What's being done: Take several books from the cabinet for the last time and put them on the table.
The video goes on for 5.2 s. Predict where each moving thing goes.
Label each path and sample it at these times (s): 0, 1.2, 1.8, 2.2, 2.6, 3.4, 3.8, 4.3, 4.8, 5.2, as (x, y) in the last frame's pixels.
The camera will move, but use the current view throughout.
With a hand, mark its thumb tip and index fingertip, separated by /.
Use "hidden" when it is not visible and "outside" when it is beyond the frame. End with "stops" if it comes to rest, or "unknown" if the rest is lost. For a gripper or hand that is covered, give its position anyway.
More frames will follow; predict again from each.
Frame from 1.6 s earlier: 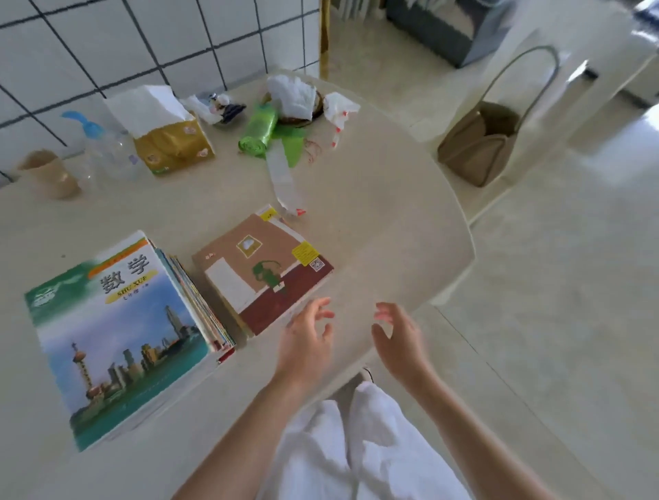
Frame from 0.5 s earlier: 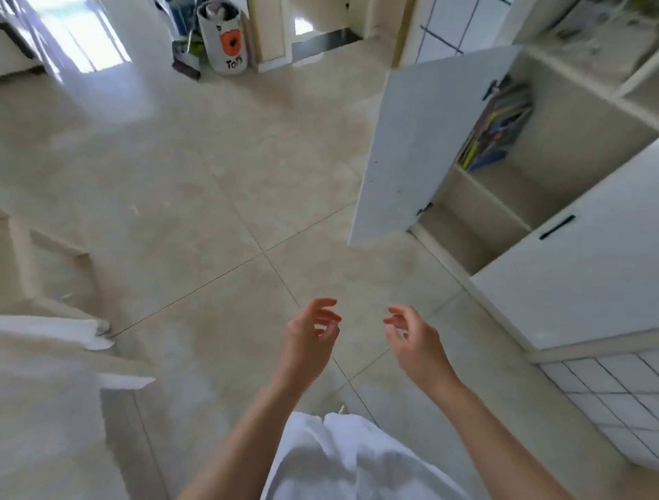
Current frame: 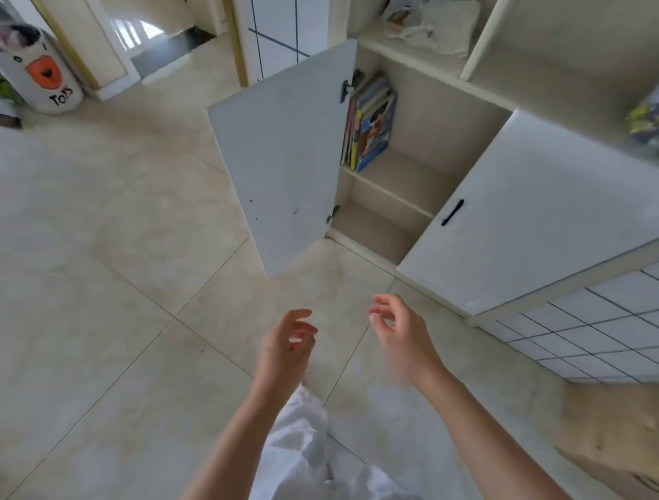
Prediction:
stack of books with blue cartoon cover: (370, 122) (370, 122) (372, 111) (373, 114) (378, 121) (384, 123) (385, 127) (382, 147) (374, 157) (361, 165)
left hand: (305, 339)/(314, 317) (370, 164)/(370, 157) (366, 134)/(358, 125) (375, 140)/(363, 125) (367, 145)/(349, 121) (385, 146)/(366, 129) (384, 151)/(369, 133) (373, 171)/(361, 149) (364, 172)/(351, 161) (356, 181)/(349, 170)
right hand: (374, 315)/(370, 301) (380, 139)/(378, 139) (371, 111)/(377, 116) (383, 113)/(379, 120) (378, 108)/(392, 117) (375, 107)/(376, 116) (381, 110)/(387, 107) (368, 126)/(386, 122) (394, 154)/(395, 126) (387, 157)/(377, 144)

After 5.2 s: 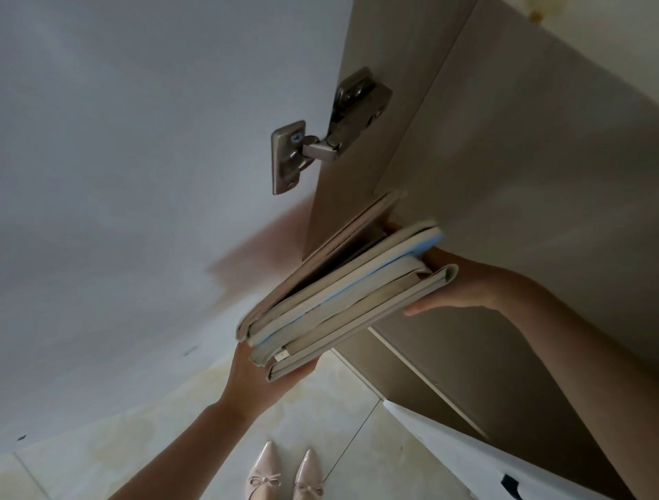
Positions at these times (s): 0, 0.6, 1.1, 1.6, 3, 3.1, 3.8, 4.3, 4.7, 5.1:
stack of books with blue cartoon cover: (340, 294) (321, 312) hidden hidden hidden hidden hidden hidden hidden hidden
left hand: (316, 353)/(303, 318) (317, 378)/(302, 374) outside unknown
right hand: (405, 313)/(387, 260) (390, 323)/(383, 270) outside unknown

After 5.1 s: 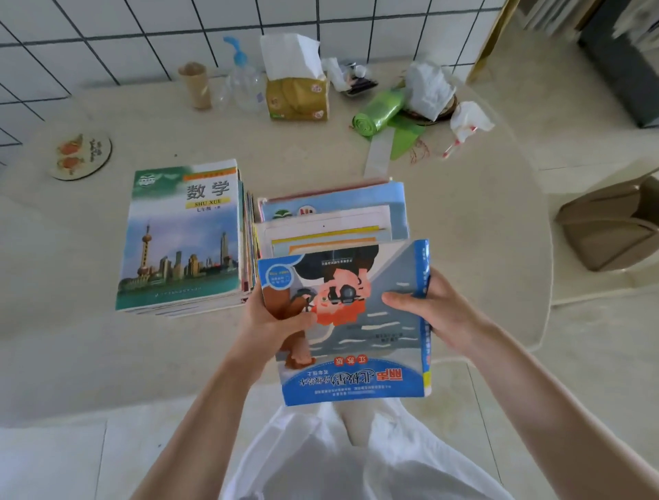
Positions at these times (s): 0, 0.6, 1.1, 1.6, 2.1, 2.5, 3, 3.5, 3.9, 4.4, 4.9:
stack of books with blue cartoon cover: (347, 304) (343, 304) (346, 328) (340, 296) (351, 248) (325, 233) (324, 237) (321, 233) (320, 222) (310, 225) (310, 225)
left hand: (320, 317)/(292, 282) (324, 346)/(303, 320) (314, 359)/(301, 323) (314, 334)/(295, 307) (311, 232)/(294, 235) (286, 212)/(280, 219) (291, 209)/(264, 205) (298, 201)/(256, 202) (304, 217)/(261, 192) (315, 279)/(310, 247) (308, 345)/(321, 331)
right hand: (384, 302)/(383, 275) (385, 337)/(392, 296) (380, 340)/(374, 288) (385, 323)/(381, 301) (380, 212)/(370, 222) (341, 192)/(341, 200) (341, 206)/(355, 196) (334, 207)/(351, 187) (354, 208)/(360, 183) (373, 277)/(374, 249) (375, 378)/(391, 356)

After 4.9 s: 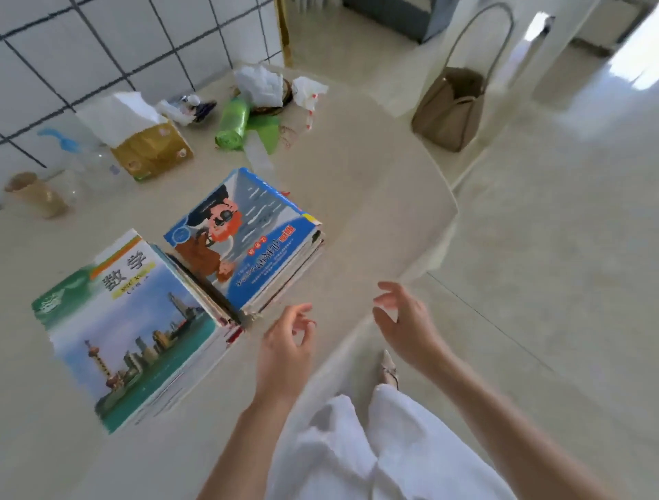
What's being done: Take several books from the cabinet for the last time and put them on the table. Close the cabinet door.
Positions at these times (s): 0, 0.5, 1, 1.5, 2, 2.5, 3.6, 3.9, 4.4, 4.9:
left hand: (311, 324)/(314, 307) (508, 422)/(523, 418) outside outside outside outside unknown
right hand: (377, 310)/(377, 288) (609, 476)/(605, 455) outside outside outside outside unknown

